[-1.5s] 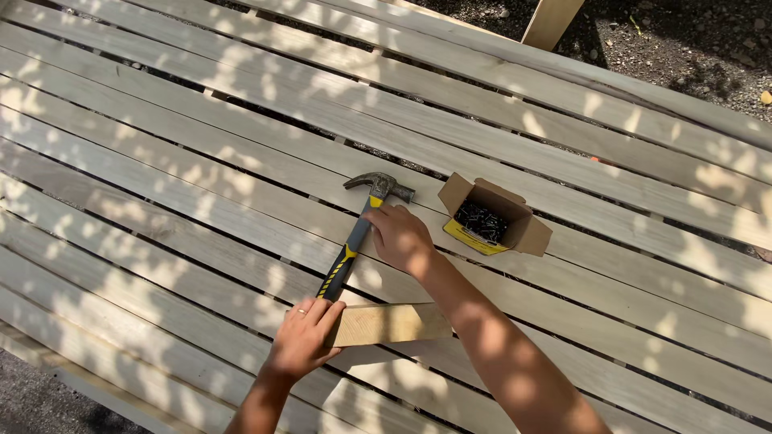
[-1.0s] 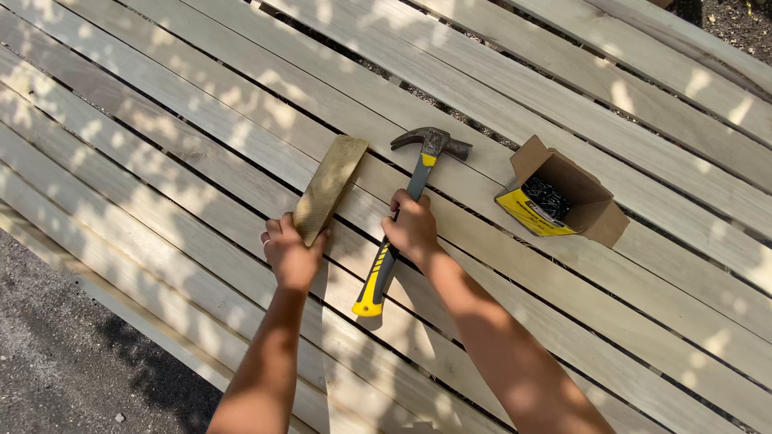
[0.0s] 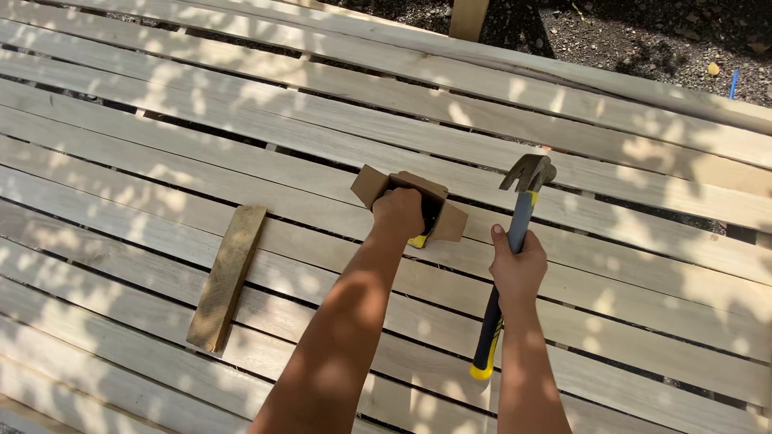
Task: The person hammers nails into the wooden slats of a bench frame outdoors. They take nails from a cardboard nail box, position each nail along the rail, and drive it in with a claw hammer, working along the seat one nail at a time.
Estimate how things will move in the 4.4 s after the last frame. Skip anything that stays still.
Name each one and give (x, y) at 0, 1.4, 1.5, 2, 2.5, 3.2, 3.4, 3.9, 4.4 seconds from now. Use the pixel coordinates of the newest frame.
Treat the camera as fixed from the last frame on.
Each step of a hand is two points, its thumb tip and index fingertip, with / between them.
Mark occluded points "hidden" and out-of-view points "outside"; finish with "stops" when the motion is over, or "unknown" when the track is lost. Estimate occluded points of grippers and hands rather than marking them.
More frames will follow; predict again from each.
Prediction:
claw hammer with yellow and black handle: (511, 253) (589, 302) (581, 302) (572, 312) (627, 274) (639, 272) (632, 280) (591, 310) (607, 309)
yellow and black cardboard nail box: (413, 210) (705, 327) (709, 374) (677, 412) stops
left hand: (411, 219)/(411, 214) (631, 332)/(633, 338) (644, 374)/(639, 376) (584, 211)/(611, 190) (548, 222)/(574, 206) (548, 221)/(573, 209) (549, 221)/(578, 208) (565, 217)/(602, 217) (565, 215)/(597, 218)
right hand: (496, 228)/(501, 247) (549, 285)/(600, 288) (544, 290)/(592, 294) (529, 302)/(572, 309) (583, 250)/(625, 266) (591, 245)/(633, 258) (597, 244)/(638, 256) (604, 256)/(646, 277) (603, 256)/(639, 275)

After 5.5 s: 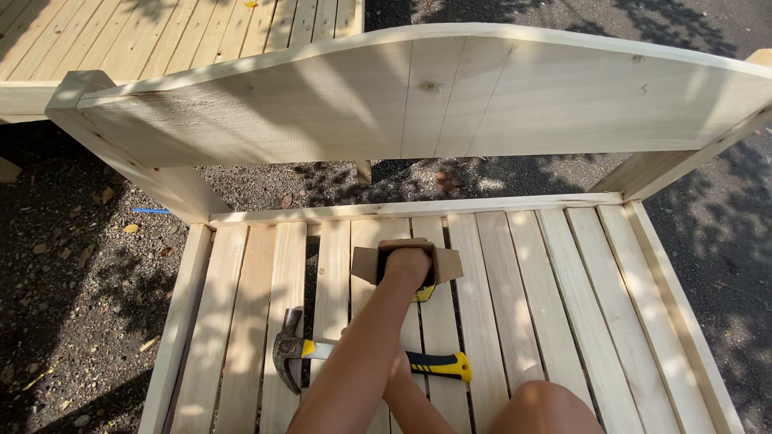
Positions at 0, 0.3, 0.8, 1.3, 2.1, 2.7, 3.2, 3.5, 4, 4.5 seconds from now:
claw hammer with yellow and black handle: (362, 357) (361, 356) (360, 354) (360, 354) (360, 354) (361, 352) (407, 291) (408, 285) (297, 284) (288, 299)
yellow and black cardboard nail box: (407, 269) (407, 269) (407, 269) (483, 262) (533, 265) stops
small metal nail: hidden hidden hidden (425, 253) (381, 294) (338, 285) (315, 211) (336, 231) (210, 242) (242, 226)
left hand: (415, 272)/(419, 268) (413, 268)/(418, 257) (365, 252)/(362, 250) (429, 246)/(435, 250) (378, 294)/(373, 294) (347, 273)/(349, 274) (317, 208)/(316, 209) (340, 228)/(338, 231) (217, 239)/(218, 241) (247, 227)/(246, 225)
right hand: (352, 350)/(349, 325) (347, 362)/(356, 330) (408, 325)/(414, 328) (501, 281)/(510, 256) (385, 294)/(381, 300) (358, 365)/(360, 332) (398, 287)/(405, 298) (405, 278)/(401, 268) (303, 281)/(310, 279) (293, 291)/(298, 293)

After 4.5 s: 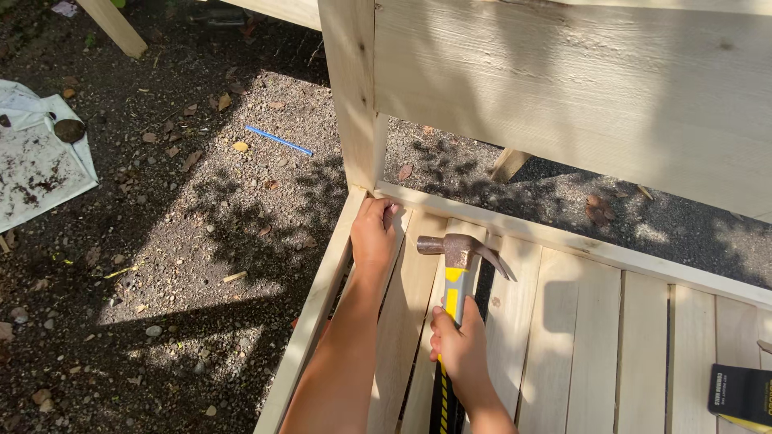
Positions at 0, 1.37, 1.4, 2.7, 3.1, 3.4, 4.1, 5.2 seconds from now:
claw hammer with yellow and black handle: (451, 332) (448, 333) (449, 333) (444, 276) (471, 292) (468, 298) (455, 298) (455, 302)
left hand: (392, 207)/(390, 203) (387, 211)/(389, 206) (388, 212)/(389, 206) (394, 213)/(394, 208) (390, 222)/(393, 213) (399, 273)/(395, 250) (400, 209)/(395, 204) (394, 209)/(392, 208)
right hand: (435, 309)/(439, 311) (434, 306)/(434, 308) (435, 305)/(434, 306) (424, 247)/(441, 249) (450, 261)/(464, 268) (449, 265)/(459, 266) (439, 267)/(447, 268) (436, 273)/(447, 275)

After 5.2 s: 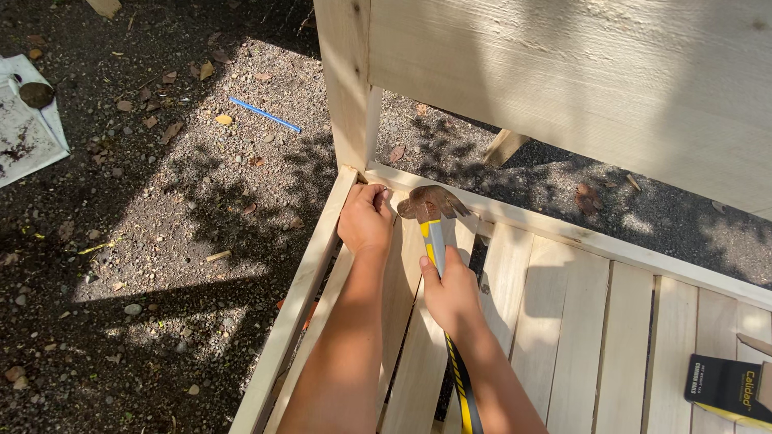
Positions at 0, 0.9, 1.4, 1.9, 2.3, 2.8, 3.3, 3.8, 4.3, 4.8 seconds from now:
claw hammer with yellow and black handle: (444, 289) (431, 269) (460, 296) (454, 326) (449, 323) (441, 239) (443, 244) (448, 241) (508, 302) (736, 433)
left hand: (384, 192)/(383, 191) (381, 195)/(382, 188) (389, 222)/(381, 206) (390, 220)/(361, 222) (396, 252)/(384, 221) (399, 247)/(391, 215) (392, 245)/(381, 215) (391, 245)/(380, 215) (386, 245)/(375, 213) (705, 346)/(743, 333)
right hand: (425, 259)/(436, 261) (411, 237)/(427, 236) (439, 257)/(443, 260) (434, 299)/(442, 298) (426, 284)/(436, 278) (405, 200)/(418, 185) (409, 202)/(424, 186) (415, 195)/(424, 175) (483, 245)/(492, 242) (762, 363)/(751, 371)

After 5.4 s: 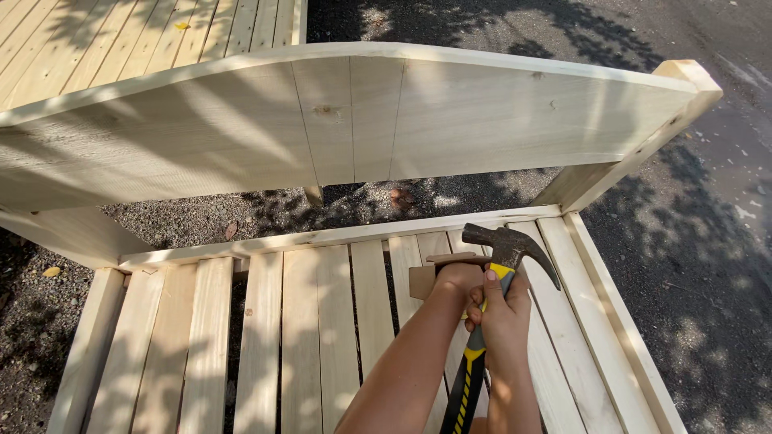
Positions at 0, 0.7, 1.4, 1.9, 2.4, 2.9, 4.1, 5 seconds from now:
claw hammer with yellow and black handle: (485, 319) (457, 313) (272, 331) (280, 332) (274, 334) (274, 335) (280, 331) (268, 298)
small metal nail: hidden (411, 258) (173, 281) (193, 261) (203, 261) (208, 261) (218, 261) (216, 259)
left hand: (499, 272)/(495, 288) (411, 261)/(410, 257) (178, 279)/(178, 281) (195, 260)/(197, 263) (202, 260)/(204, 264) (206, 261)/(206, 262) (219, 264)/(216, 265) (222, 263)/(219, 264)
right hand: (491, 271)/(486, 274) (463, 264)/(459, 261) (248, 316)/(263, 316) (257, 317)/(275, 320) (252, 317)/(268, 314) (252, 318)/(268, 312) (257, 317)/(274, 311) (232, 275)/(248, 262)

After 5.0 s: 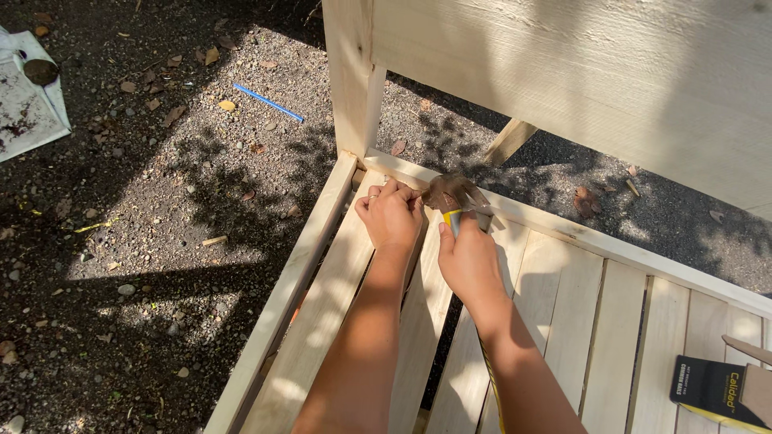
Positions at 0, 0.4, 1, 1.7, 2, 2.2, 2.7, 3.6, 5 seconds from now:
claw hammer with yellow and black handle: (469, 271) (487, 278) (487, 260) (494, 274) (543, 298) (600, 314) outside outside outside
left hand: (420, 201)/(417, 201) (403, 228)/(384, 199) (404, 226)/(386, 196) (402, 226)/(383, 197) (422, 194)/(410, 179) (478, 180)/(462, 175) (608, 298)/(539, 280) (642, 341)/(596, 289) (749, 384)/outside
right hand: (444, 228)/(460, 220) (465, 229)/(481, 217) (459, 205)/(476, 194) (473, 217)/(487, 212) (528, 224)/(530, 236) (598, 222)/(595, 237) outside outside outside

